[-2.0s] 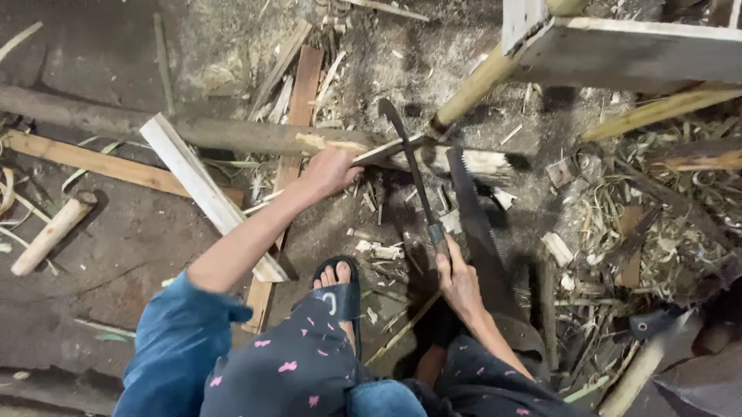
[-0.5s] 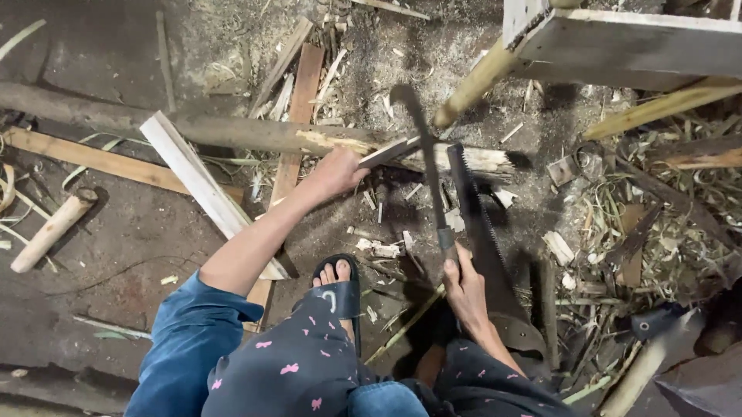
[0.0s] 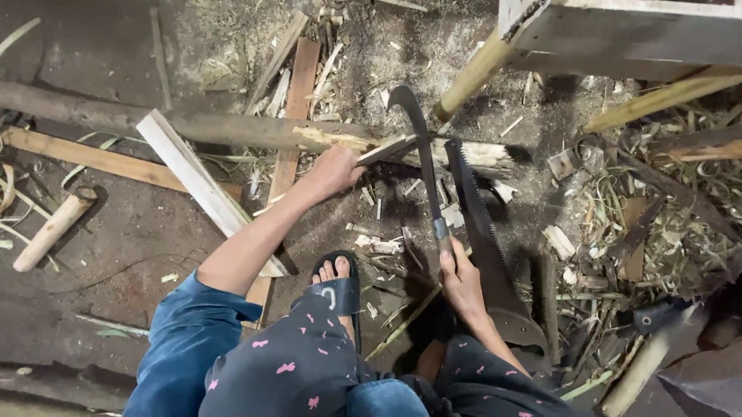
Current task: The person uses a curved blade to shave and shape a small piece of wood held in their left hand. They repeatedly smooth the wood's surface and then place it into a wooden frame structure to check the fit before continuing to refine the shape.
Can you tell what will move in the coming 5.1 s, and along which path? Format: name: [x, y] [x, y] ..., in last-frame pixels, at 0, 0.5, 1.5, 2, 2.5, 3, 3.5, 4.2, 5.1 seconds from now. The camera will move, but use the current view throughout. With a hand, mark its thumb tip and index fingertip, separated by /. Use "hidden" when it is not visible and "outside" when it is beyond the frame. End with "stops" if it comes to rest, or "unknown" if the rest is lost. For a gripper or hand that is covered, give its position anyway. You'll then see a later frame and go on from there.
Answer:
curved billhook blade: [431, 188] [455, 161] [426, 192] [425, 186] [423, 182] [423, 178] [538, 152] [440, 162] [437, 164]
notched wooden slat: [343, 168] [349, 171] [346, 171] [343, 168] [337, 163] [341, 160] [386, 134] [387, 156] [381, 155]
left hand: [361, 168]/[353, 171] [366, 170]/[357, 173] [367, 168]/[359, 174] [360, 170]/[352, 172] [355, 168]/[342, 170] [367, 161]/[352, 168] [372, 128]/[398, 134] [384, 161]/[390, 145] [386, 164]/[384, 156]
right hand: [444, 255]/[442, 238] [454, 262]/[456, 237] [441, 261]/[444, 235] [445, 254]/[449, 232] [444, 252]/[451, 228] [441, 253]/[441, 230] [491, 273]/[494, 225] [456, 284]/[465, 232] [453, 287]/[462, 233]

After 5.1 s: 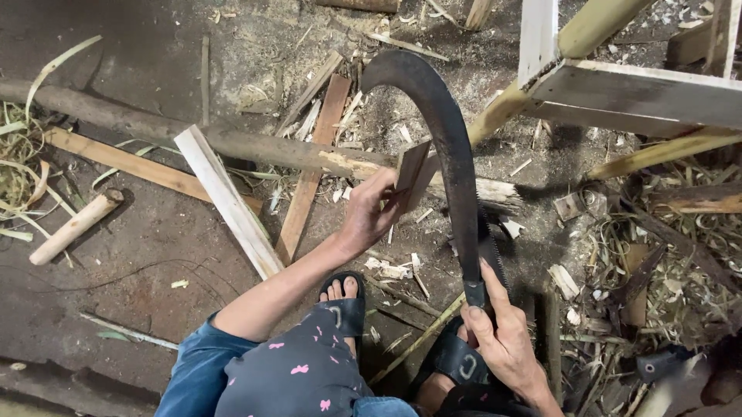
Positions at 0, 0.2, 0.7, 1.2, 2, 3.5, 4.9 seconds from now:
curved billhook blade: [460, 195] [458, 195] [455, 201] [438, 200] [430, 218] [449, 228] [463, 256]
notched wooden slat: [409, 183] [410, 184] [400, 184] [395, 178] [385, 174] [410, 199] [549, 187]
left hand: [413, 192]/[413, 184] [409, 191]/[415, 183] [401, 177]/[403, 182] [397, 183]/[402, 179] [390, 181]/[394, 171] [411, 205]/[412, 203] [395, 163]/[400, 149]
right hand: [470, 310]/[480, 261] [469, 310]/[478, 260] [471, 307]/[485, 260] [465, 312]/[473, 265] [453, 306]/[462, 262] [451, 276]/[463, 246] [735, 230]/[719, 217]

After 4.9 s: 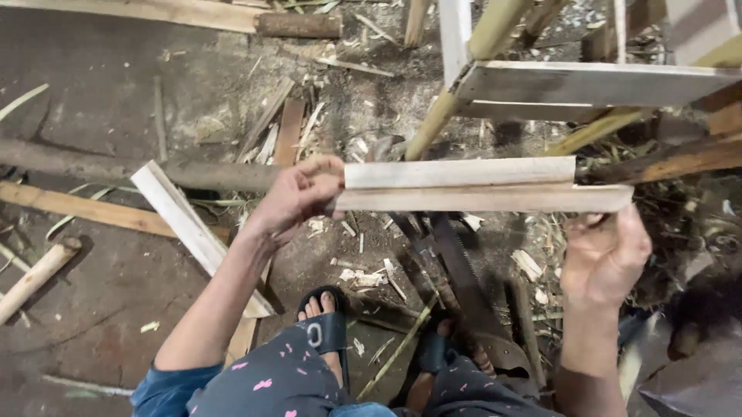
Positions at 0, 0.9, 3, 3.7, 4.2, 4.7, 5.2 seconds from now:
notched wooden slat: [475, 188] [633, 23] [496, 10] [495, 13] [492, 10] [491, 19] [498, 33]
left hand: [340, 184]/[343, 170] [439, 172]/[449, 152] [463, 8]/outside [459, 1]/outside outside [467, 10]/outside [461, 8]/outside
right hand: [625, 204]/[611, 195] [633, 86]/[626, 59] outside outside outside outside outside

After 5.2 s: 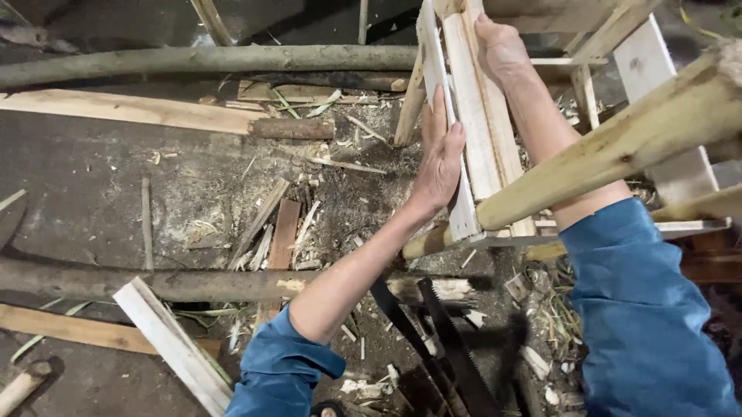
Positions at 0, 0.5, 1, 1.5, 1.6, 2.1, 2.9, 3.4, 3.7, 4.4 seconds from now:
notched wooden slat: [483, 118] [481, 134] [476, 137] [475, 135] [473, 132] [470, 123] [465, 107] [478, 129] [481, 123] [477, 107]
left hand: [460, 126]/[441, 86] [454, 138]/[433, 98] [455, 132]/[435, 95] [454, 142]/[437, 102] [455, 142]/[435, 101] [457, 135]/[436, 90] [454, 123]/[433, 81] [455, 129]/[434, 84] [458, 126]/[438, 80] [468, 114]/[436, 67]
right hand: [481, 23]/[468, 18] [468, 34]/[461, 31] [467, 50]/[469, 42] [463, 50]/[485, 11] [459, 49]/[478, 6] [476, 19]/outside [494, 50]/[544, 29] [504, 44]/outside [493, 54]/[492, 12] [494, 36]/[487, 27]

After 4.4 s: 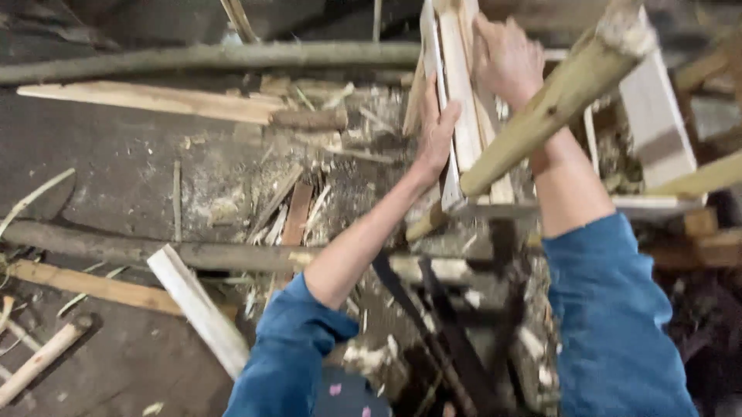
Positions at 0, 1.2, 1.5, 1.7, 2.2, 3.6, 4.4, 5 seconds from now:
curved billhook blade: [420, 324] [420, 324] [420, 324] [420, 324] [420, 324] [414, 302] [440, 298] [464, 305]
notched wooden slat: [473, 102] [483, 70] [487, 71] [487, 74] [491, 77] [381, 265] [356, 284] [368, 269]
left hand: [462, 104]/[437, 67] [482, 171]/[454, 122] [486, 172]/[448, 109] [510, 181]/[462, 111] [506, 183]/[462, 114] [388, 284]/[384, 301] [364, 292]/[374, 274] [374, 288]/[379, 287]
right hand: [487, 40]/[481, 33] [498, 96]/[495, 104] [517, 92]/[511, 97] [534, 90]/[528, 90] [596, 64]/[586, 53] [422, 345]/[432, 317] [443, 335]/[429, 342] [449, 356]/[432, 334]

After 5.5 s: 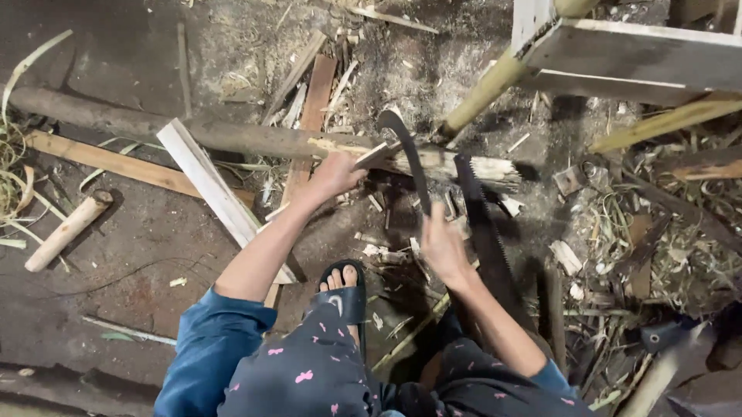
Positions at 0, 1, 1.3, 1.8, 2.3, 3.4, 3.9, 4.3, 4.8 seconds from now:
curved billhook blade: [427, 211] [417, 206] [416, 210] [423, 210] [473, 212] [428, 207] [421, 206] stops
notched wooden slat: [343, 171] [343, 174] [342, 179] [342, 181] [376, 171] [362, 174] [359, 178] [365, 169] [356, 169]
left hand: [364, 171]/[357, 174] [368, 175]/[360, 183] [368, 177]/[357, 181] [365, 177]/[357, 182] [349, 141]/[401, 165] [374, 185]/[373, 183] [372, 185]/[369, 185] [376, 178]/[371, 177] [375, 171]/[372, 166]
right hand: [424, 219]/[424, 212] [420, 218]/[419, 207] [418, 217]/[418, 208] [423, 219]/[423, 210] [467, 226]/[451, 221] [428, 217]/[424, 206] [417, 218]/[422, 202] [417, 216]/[429, 197] [419, 212]/[429, 194]

